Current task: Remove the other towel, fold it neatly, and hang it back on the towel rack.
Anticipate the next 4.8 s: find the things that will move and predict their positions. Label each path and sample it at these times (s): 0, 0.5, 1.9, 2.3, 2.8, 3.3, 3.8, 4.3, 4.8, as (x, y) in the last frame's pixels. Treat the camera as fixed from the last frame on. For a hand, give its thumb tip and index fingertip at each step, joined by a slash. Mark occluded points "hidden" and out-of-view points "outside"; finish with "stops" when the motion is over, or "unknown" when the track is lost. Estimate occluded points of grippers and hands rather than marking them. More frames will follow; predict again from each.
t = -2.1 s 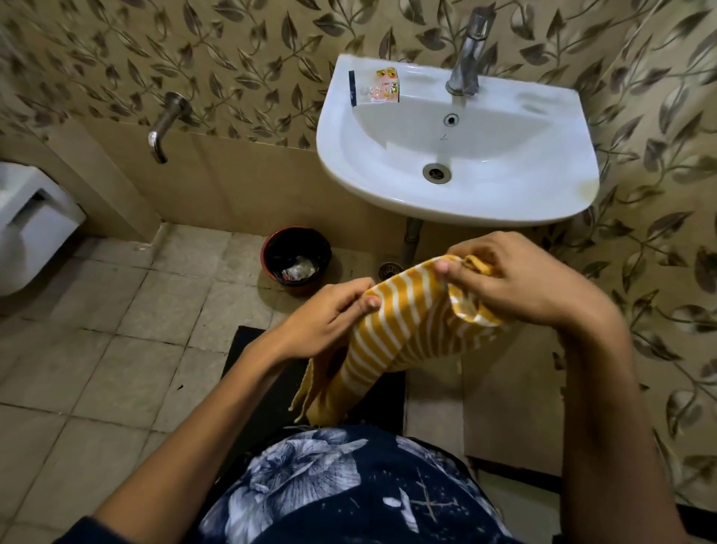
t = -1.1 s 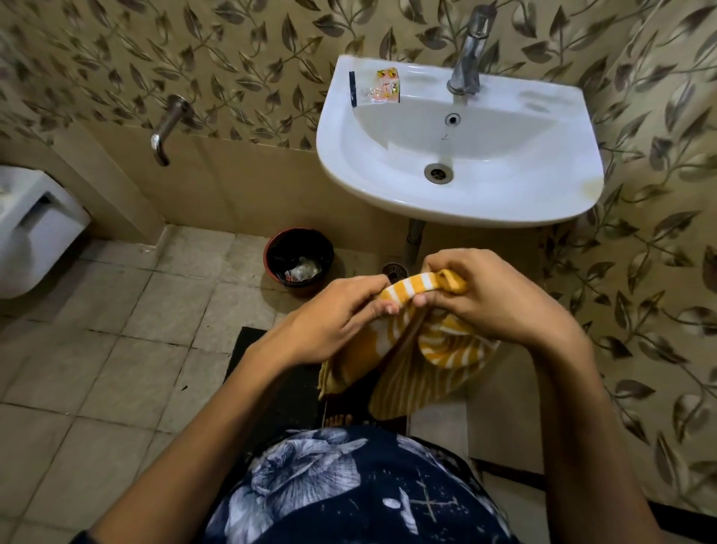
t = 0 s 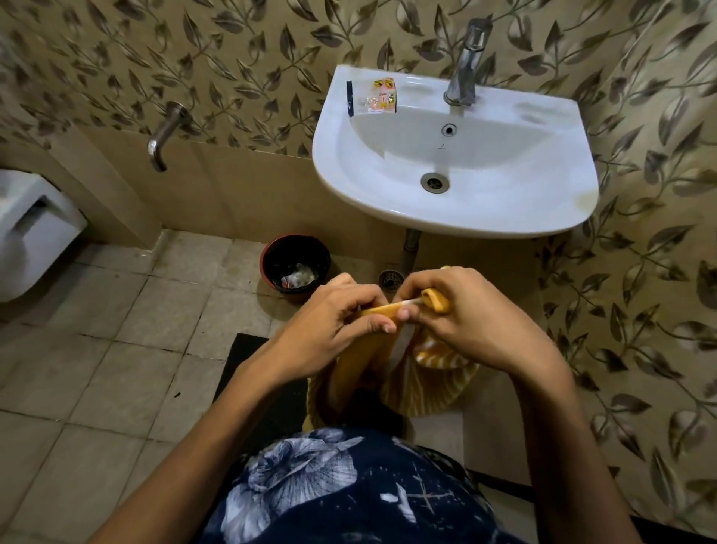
yellow and white striped towel: (398, 359) (428, 346) (387, 359) (363, 379) (390, 368) (396, 360) (374, 355) (339, 373) (362, 351)
left hand: (398, 319)/(387, 324) (388, 307)/(374, 320) (370, 308)/(359, 329) (380, 336)/(362, 342) (355, 336)/(361, 325) (344, 340)/(336, 341) (330, 327)/(351, 335) (343, 347)/(330, 359) (331, 326)/(316, 337)
right hand: (393, 309)/(392, 312) (468, 274)/(459, 280) (452, 294)/(445, 294) (383, 317)/(377, 323) (417, 302)/(406, 311) (424, 296)/(412, 305) (424, 290)/(415, 286) (352, 334)/(353, 331) (386, 292)/(387, 295)

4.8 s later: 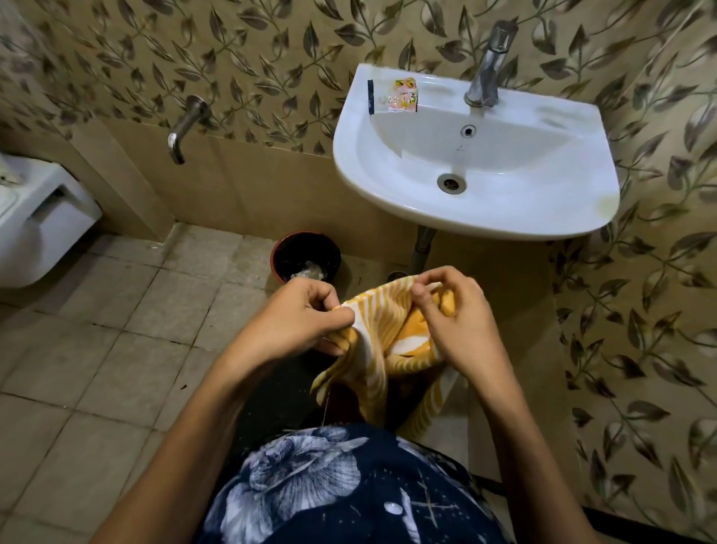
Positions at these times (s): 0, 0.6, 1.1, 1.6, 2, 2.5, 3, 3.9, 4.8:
yellow and white striped towel: (387, 342) (372, 383) (381, 376) (388, 363) (427, 331) (424, 330) (376, 337) (339, 306) (372, 318)
left hand: (355, 316)/(342, 325) (378, 316)/(393, 313) (392, 328)/(396, 323) (414, 333)/(406, 330) (328, 316)/(317, 316) (315, 302)/(285, 311) (307, 255)/(277, 298) (304, 263)/(394, 354) (331, 265)/(427, 359)
right hand: (411, 284)/(412, 287) (375, 339)/(375, 313) (405, 319)/(399, 312) (405, 335)/(411, 307) (542, 284)/(557, 255) (542, 296)/(559, 276) (440, 324)/(446, 314) (392, 348)/(374, 342) (428, 346)/(418, 338)

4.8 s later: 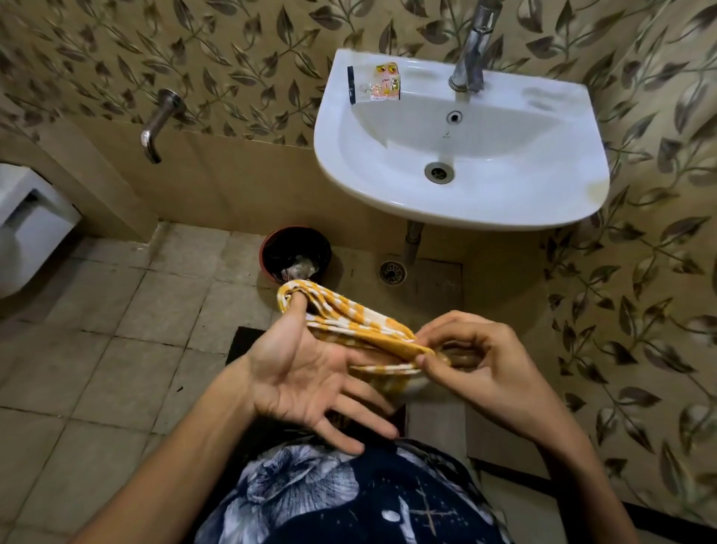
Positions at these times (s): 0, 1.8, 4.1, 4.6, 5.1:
yellow and white striped towel: (358, 331) (582, 105) hidden hidden hidden
left hand: (314, 276)/(417, 369) (502, 89)/outside unknown
right hand: (417, 358)/(407, 351) outside unknown

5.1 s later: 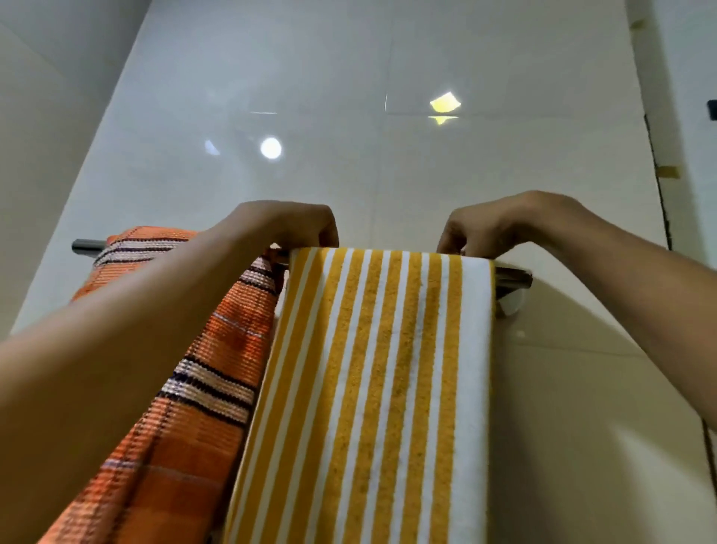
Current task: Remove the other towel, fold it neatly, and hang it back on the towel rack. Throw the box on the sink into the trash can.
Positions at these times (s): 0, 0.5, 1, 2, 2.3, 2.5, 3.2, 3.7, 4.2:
yellow and white striped towel: (375, 387) (379, 398) (382, 400) (375, 399) (385, 407) (384, 426) outside stops
left hand: (323, 269)/(325, 277) (320, 265)/(328, 258) (315, 261)/(324, 271) (335, 249)/(340, 245) (357, 233)/(333, 249) (383, 247)/(350, 267) (397, 444)/(342, 294) outside unknown
right hand: (449, 283)/(442, 284) (464, 286)/(451, 273) (466, 275)/(451, 276) (458, 263)/(453, 264) (467, 258)/(458, 260) (435, 238)/(426, 246) (388, 406)/(420, 299) outside unknown

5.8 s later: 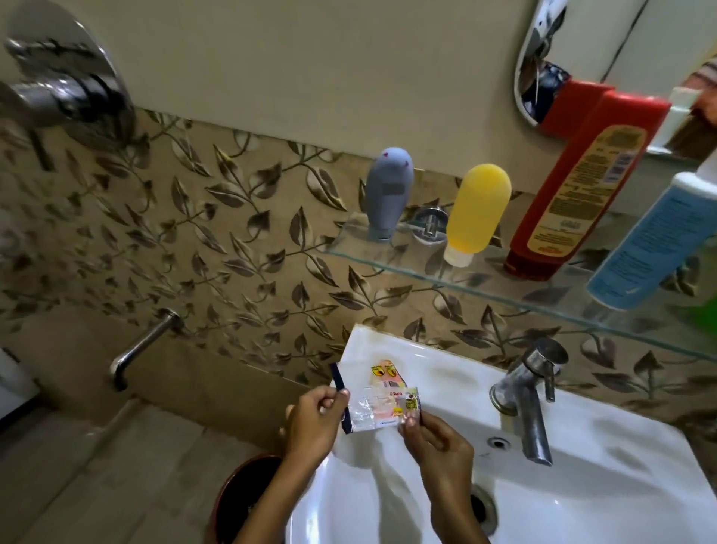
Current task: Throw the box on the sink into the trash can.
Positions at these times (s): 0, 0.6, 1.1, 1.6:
small printed plastic packet (box): (376, 397) (188, 482) hidden hidden
left hand: (349, 385)/(346, 409) (153, 492)/(161, 506) unknown
right hand: (404, 422)/(408, 415) (234, 499)/(239, 490) unknown

